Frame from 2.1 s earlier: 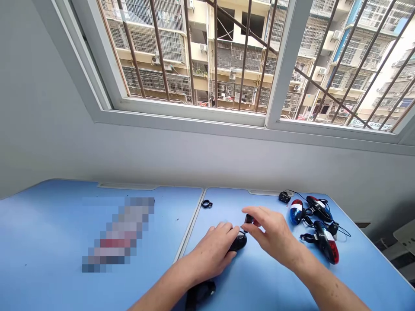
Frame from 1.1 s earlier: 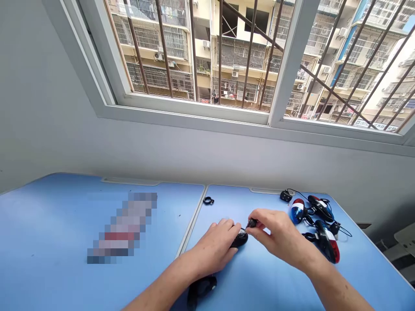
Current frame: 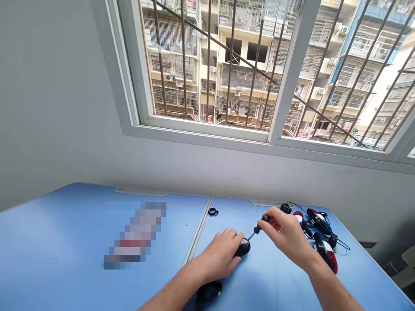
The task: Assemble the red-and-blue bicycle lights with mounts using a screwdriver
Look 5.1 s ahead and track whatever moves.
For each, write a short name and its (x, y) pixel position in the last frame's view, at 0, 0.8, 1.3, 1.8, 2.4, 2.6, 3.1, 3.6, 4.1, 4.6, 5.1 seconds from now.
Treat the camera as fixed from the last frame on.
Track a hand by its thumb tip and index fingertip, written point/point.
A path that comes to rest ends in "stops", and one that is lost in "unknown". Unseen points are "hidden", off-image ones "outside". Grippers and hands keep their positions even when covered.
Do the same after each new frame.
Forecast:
black-handled screwdriver: (259, 226) (260, 260) (263, 267) stops
red-and-blue bicycle light with black base: (241, 248) (237, 233) (233, 226) (235, 231) (233, 231) (235, 233) (240, 250) (237, 247) (233, 252) (235, 254) (241, 261)
black wired button switch: (208, 295) (208, 295) (208, 295) (210, 301) (257, 268) (267, 224) (258, 225) (261, 225) (261, 225) hidden hidden
left hand: (233, 258)/(241, 254) (237, 245)/(242, 228) (238, 234)/(237, 223) (240, 240)/(239, 228) (235, 238)/(237, 217) (236, 248)/(238, 218) (235, 266)/(242, 250) (231, 270)/(243, 234) (224, 273)/(233, 233) (232, 273)/(236, 251) (239, 285)/(238, 254)
right hand: (260, 219)/(262, 225) (274, 274)/(265, 268) outside/(225, 269) outside/(216, 298) (259, 276)/(250, 262) (274, 232)/(260, 220) (265, 236)/(252, 224) (242, 258)/(242, 235) (242, 263)/(240, 243) (248, 246)/(243, 231) (217, 213)/(217, 208)

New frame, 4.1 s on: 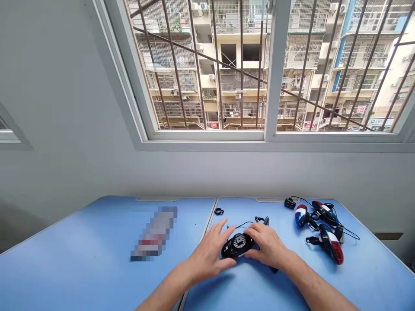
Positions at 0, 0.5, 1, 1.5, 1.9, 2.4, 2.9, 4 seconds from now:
red-and-blue bicycle light with black base: (237, 245) (239, 247) (246, 254) (246, 254) stops
black ring mount clamp: (219, 211) (219, 211) (217, 212) (219, 215) (224, 221) stops
left hand: (229, 264)/(236, 228) (236, 265)/(239, 245) (245, 276)/(243, 248) (247, 274)/(243, 249) (243, 275)/(240, 251) (245, 278)/(242, 250) (242, 274)/(239, 253) (241, 272)/(239, 253)
right hand: (246, 255)/(244, 238) (250, 239)/(245, 226) (222, 212)/(222, 207) (227, 215)/(222, 214) (233, 220)/(228, 218) (213, 217)/(212, 217) unknown

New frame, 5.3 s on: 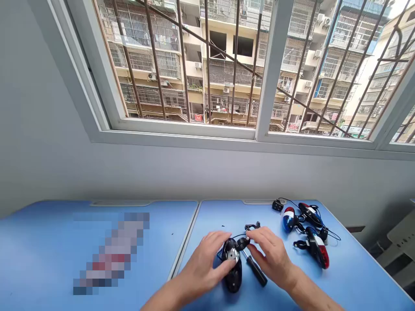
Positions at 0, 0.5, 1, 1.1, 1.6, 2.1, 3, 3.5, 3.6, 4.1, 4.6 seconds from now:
black-handled screwdriver: (254, 266) (254, 266) (254, 266) (254, 266) (254, 266) (254, 266) (251, 262) (260, 234) (256, 238) (258, 238) (260, 241)
black ring mount clamp: (242, 244) (241, 240) (239, 247) (239, 247) (239, 255) (239, 250) (227, 243) (226, 240) (226, 243) (224, 240) (228, 246)
left hand: (229, 261)/(236, 238) (241, 243)/(248, 242) (241, 245)/(245, 245) (241, 246)/(247, 245) (242, 256)/(252, 256) (243, 251)/(249, 251) (232, 237)/(231, 237) (232, 236)/(234, 234) (233, 237)/(235, 236) (231, 237)/(234, 235) (234, 238)/(235, 243)
right hand: (252, 244)/(245, 235) (251, 240)/(243, 235) (248, 244)/(245, 245) (248, 245)/(245, 247) (245, 252)/(249, 255) (249, 246)/(246, 254) (254, 274)/(257, 269) (265, 241)/(263, 240) (263, 242)/(260, 238) (264, 243)/(260, 238) (266, 246)/(261, 240)

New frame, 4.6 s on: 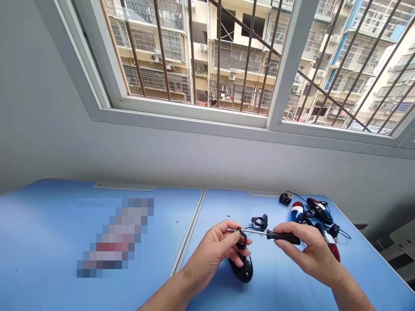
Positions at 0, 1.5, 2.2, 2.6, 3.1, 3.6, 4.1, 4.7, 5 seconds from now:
black-handled screwdriver: (272, 235) (311, 251) (309, 246) (305, 236) (300, 232) (300, 234) (301, 234) (306, 235) (306, 235)
black ring mount clamp: (241, 239) (284, 262) (283, 262) (285, 262) (283, 262) (285, 261) (285, 258) stops
left hand: (245, 231)/(245, 235) (285, 265)/(289, 263) (286, 263)/(285, 264) (287, 259)/(284, 260) (285, 260)/(277, 257) (288, 264)/(281, 259) (286, 262)/(276, 257) (287, 263)/(281, 258) (284, 260)/(277, 261)
right hand: (279, 241)/(275, 235) (314, 251)/(321, 258) (306, 242)/(308, 237) (309, 233)/(306, 220) (303, 225)/(299, 214) (301, 228)/(297, 218) (301, 229)/(300, 219) (307, 232)/(308, 222) (307, 233)/(307, 222)

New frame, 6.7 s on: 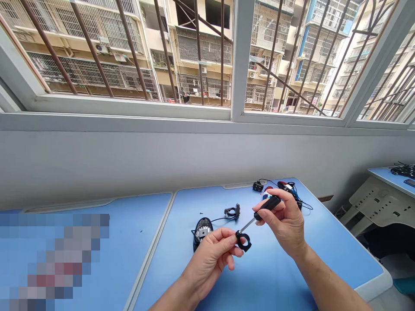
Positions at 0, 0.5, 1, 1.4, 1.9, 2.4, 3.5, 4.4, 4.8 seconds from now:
right hand: (261, 212)/(268, 194) (260, 212)/(268, 194) (259, 213)/(268, 195) (258, 215)/(267, 196) (258, 215)/(265, 196) (263, 212)/(261, 192) (261, 213)/(260, 195) (265, 214)/(263, 193) (260, 217)/(265, 208)

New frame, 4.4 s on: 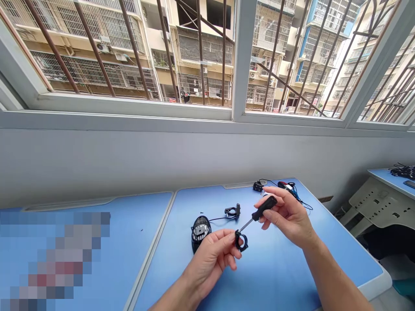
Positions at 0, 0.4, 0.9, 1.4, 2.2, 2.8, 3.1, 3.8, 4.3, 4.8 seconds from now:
left hand: (240, 232)/(241, 242) (241, 233)/(241, 243) (241, 232)/(241, 243) (242, 234)/(242, 243) (242, 235)/(242, 243) (239, 234)/(240, 241) (240, 234)/(240, 242) (240, 233)/(240, 239) (239, 232)/(240, 235) (239, 233)/(234, 235)
right hand: (266, 213)/(264, 192) (261, 216)/(266, 208) (266, 221)/(262, 201) (260, 221)/(266, 206) (263, 219)/(266, 206) (265, 218)/(261, 205) (264, 219)/(265, 203) (266, 217)/(264, 209) stops

